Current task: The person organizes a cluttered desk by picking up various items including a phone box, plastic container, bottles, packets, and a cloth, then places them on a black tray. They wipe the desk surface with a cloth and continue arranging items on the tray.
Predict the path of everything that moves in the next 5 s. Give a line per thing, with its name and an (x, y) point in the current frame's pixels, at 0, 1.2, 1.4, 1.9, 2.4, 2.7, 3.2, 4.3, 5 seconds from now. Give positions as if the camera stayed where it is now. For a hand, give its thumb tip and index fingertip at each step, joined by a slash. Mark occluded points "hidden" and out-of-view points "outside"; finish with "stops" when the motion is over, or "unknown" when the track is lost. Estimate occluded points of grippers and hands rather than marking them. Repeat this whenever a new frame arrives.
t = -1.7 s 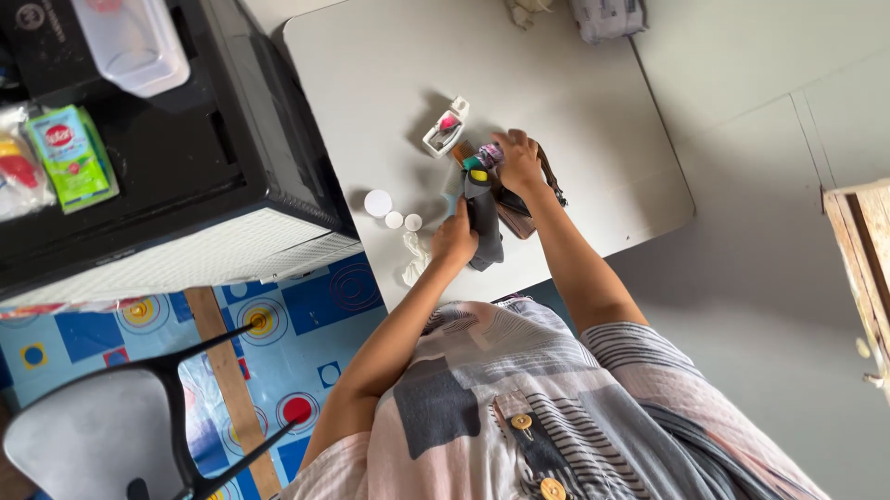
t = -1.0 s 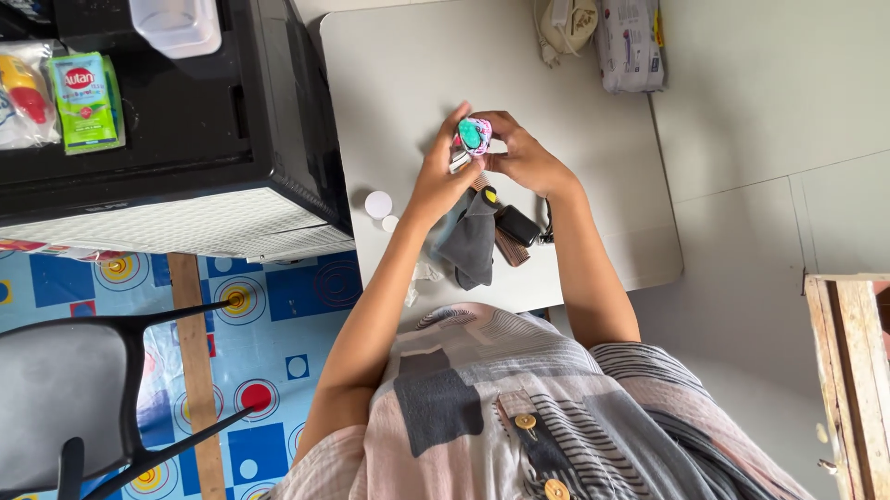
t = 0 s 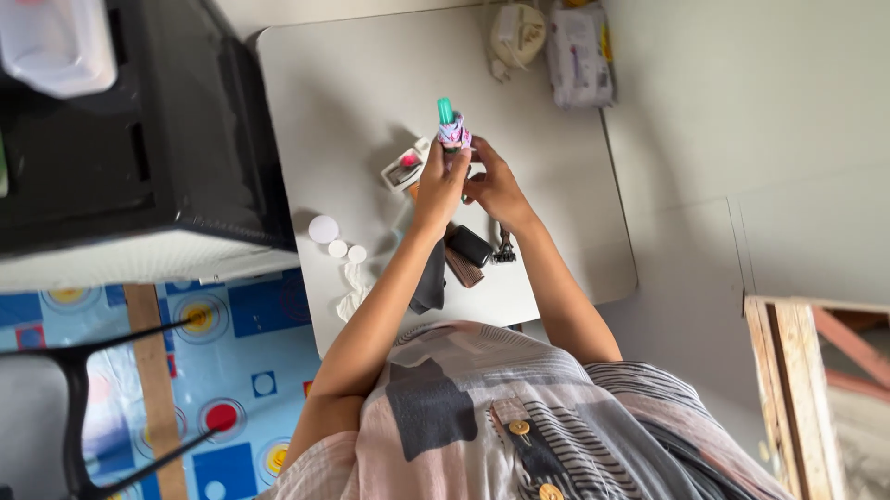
green case wrapped in purple patterned strap: (452, 129) (51, 118) (47, 119) (55, 151) stops
large white-lidded jar: (323, 229) (323, 229) (323, 229) (328, 231) (333, 232) (336, 233) (353, 228) (508, 107) (532, 67)
pair of small white-capped bottles: (346, 251) (346, 251) (346, 251) hidden hidden hidden (385, 218) (540, 117) (551, 67)
left hand: (468, 147)/(451, 127) (39, 174)/(24, 138) (33, 176)/(23, 139) (212, 210)/(208, 174) (327, 251)/(347, 221) (339, 253)/(338, 219) (365, 239)/(348, 214) (511, 121)/(505, 88) (530, 81)/(518, 53)
right hand: (448, 176)/(456, 133) (63, 196)/(29, 156) (46, 198)/(20, 157) (223, 209)/(198, 181) (344, 260)/(331, 246) (363, 259)/(348, 252) (384, 228)/(376, 209) (538, 119)/(545, 101) (550, 87)/(573, 57)

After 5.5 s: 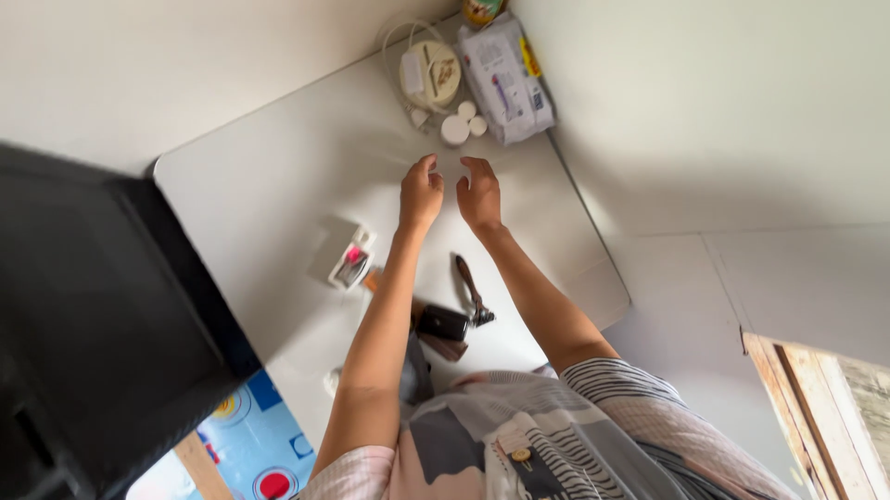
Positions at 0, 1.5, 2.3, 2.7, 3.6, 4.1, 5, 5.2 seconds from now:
gray and yellow cloth: (416, 372) (334, 369) (425, 341) stops
small black box: (442, 324) (428, 315) (452, 279) (455, 242) (171, 429) outside outside outside
left hand: (437, 174)/(434, 155) (313, 360)/(296, 327) (423, 307)/(423, 292) (442, 271)/(424, 233) (133, 494)/(90, 444) outside outside (208, 446)/(213, 422)
right hand: (468, 177)/(462, 157) (427, 329)/(420, 303) (447, 300)/(467, 286) (445, 272)/(467, 244) (186, 438)/(169, 398) outside (128, 407)/(101, 393) (295, 343)/(284, 334)

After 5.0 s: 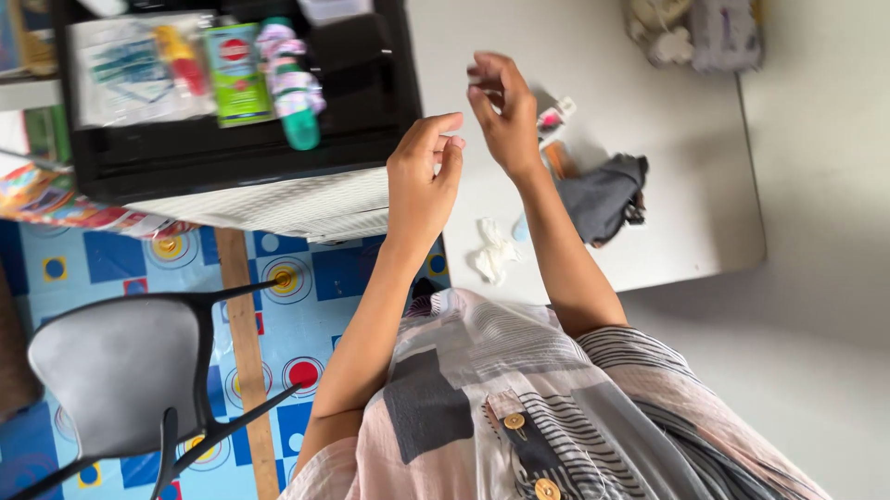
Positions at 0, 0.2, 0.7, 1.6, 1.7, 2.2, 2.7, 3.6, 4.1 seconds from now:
gray and yellow cloth: (605, 197) (605, 197) (591, 200) (515, 187) (502, 184) (494, 178) stops
brown-handled razor: (636, 210) (636, 210) (636, 210) (636, 210) (644, 193) (610, 155) (527, 127) (332, 31) outside
left hand: (453, 143)/(462, 120) (510, 152)/(520, 135) (556, 192)/(559, 185) (518, 186)/(493, 141) (530, 184)/(518, 147) (596, 190)/(581, 171) (494, 161)/(486, 133) (266, 73)/(260, 33) (244, 52)/(240, 20)
right hand: (476, 88)/(475, 61) (558, 127)/(552, 116) (603, 193)/(623, 160) (573, 187)/(598, 166) (610, 186)/(620, 161) (598, 149)/(620, 105) (552, 87)/(551, 74) outside outside

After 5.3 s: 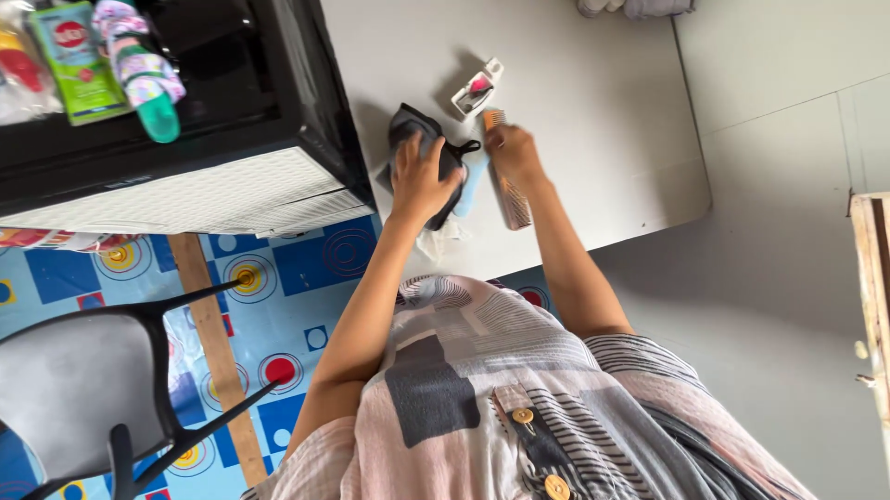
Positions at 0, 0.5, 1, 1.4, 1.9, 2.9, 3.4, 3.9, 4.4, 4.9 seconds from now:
gray and yellow cloth: (424, 161) (408, 150) (386, 114) (435, 146) (425, 162) (433, 180) stops
small black box: (218, 11) (218, 11) (218, 11) (218, 11) (218, 11) (218, 11) (218, 11) (218, 11) (218, 11) outside
orange-brown comb: (505, 169) (506, 170) (505, 167) (518, 162) (521, 155) (420, 121) (410, 93) (280, 27) (298, 3) hidden
light blue comb: (471, 181) (471, 181) (471, 181) (471, 181) (471, 181) (512, 153) (438, 108) (280, 86) (300, 11) outside
left hand: (460, 173)/(441, 141) (407, 176)/(402, 129) (373, 149)/(355, 87) (429, 169)/(429, 126) (478, 170)/(473, 163) (428, 164)/(406, 131) (414, 145)/(413, 107) (326, 162)/(297, 102) (233, 147)/(221, 104) (241, 63)/(230, 9)
right hand: (490, 141)/(486, 138) (486, 129)/(481, 119) (477, 120)/(460, 119) (492, 157)/(492, 149) (525, 138)/(527, 131) (504, 129)/(513, 122) (425, 87)/(427, 72) (290, 115)/(283, 95) outside outside

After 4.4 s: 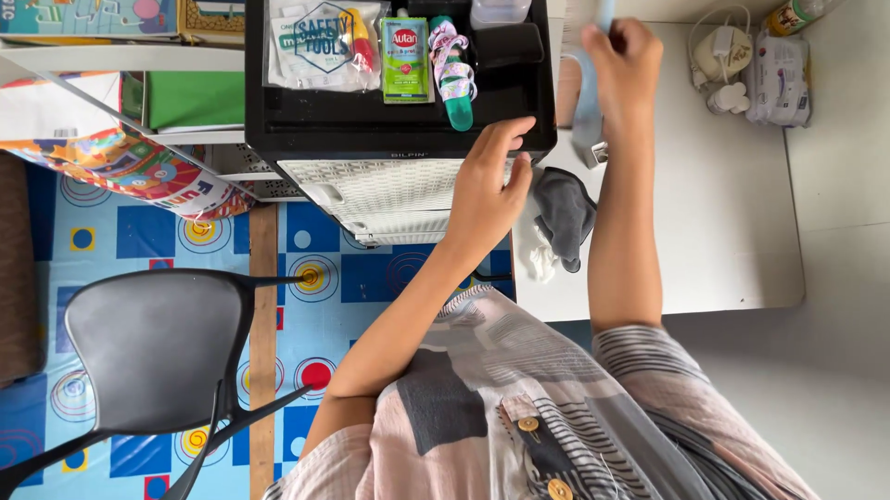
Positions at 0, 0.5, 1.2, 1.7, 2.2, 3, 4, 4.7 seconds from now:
gray and yellow cloth: (563, 214) (563, 214) (563, 214) (563, 214) (560, 214) (696, 238) (639, 239) (639, 239)
small black box: (506, 46) (500, 43) (488, 48) (478, 59) stops
orange-brown comb: (567, 62) hidden hidden (504, 58) stops
light blue comb: (590, 69) (553, 36) (538, 44) (521, 56) stops
small white holder with pink item: (595, 153) (595, 153) (595, 153) (595, 153) (595, 153) (595, 153) (681, 149) (757, 128)
crumpled white tissue: (541, 260) (541, 260) (541, 260) (541, 260) (541, 260) (533, 272) (606, 173) (639, 155)
left hand: (523, 156)/(532, 123) (519, 95)/(536, 57) (514, 100)/(519, 52) (569, 139)/(584, 101) (550, 225)/(550, 219) (580, 246)/(587, 236) (659, 160)/(667, 126) (653, 177)/(640, 152)
right hand: (590, 30)/(612, 58) (541, 9)/(551, 14) (529, 14)/outside (614, 71)/(601, 60) (572, 194)/(577, 188) (712, 238)/(732, 224) (682, 166)/(690, 140) (722, 143)/(749, 120)

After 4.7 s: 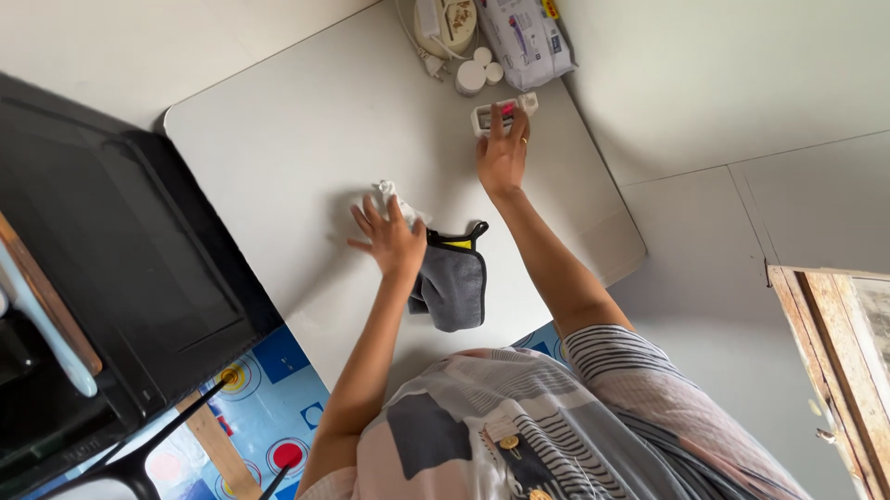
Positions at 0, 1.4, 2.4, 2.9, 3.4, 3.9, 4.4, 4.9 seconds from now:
gray and yellow cloth: (451, 281) (498, 274) (460, 348) (462, 329) (574, 256) (447, 242) (332, 342) (375, 346)
small white holder with pink item: (503, 114) (484, 128) stops
crumpled white tissue: (394, 203) (327, 358) (326, 448) (375, 379) (394, 377) (336, 402) (284, 418) (228, 475)
left hand: (418, 222)/(393, 200) (328, 360)/(326, 353) (335, 458)/(334, 441) (385, 390)/(385, 366) (401, 373)/(398, 371) (341, 396)/(342, 395) (284, 418)/(291, 402) (208, 465)/(225, 445)
right hand: (484, 136)/(493, 105) (456, 285)/(474, 251) (427, 366)/(420, 349) (434, 355)/(446, 324) (545, 259)/(588, 242) (409, 260)/(440, 226) (295, 374)/(277, 343) (338, 374)/(337, 341)

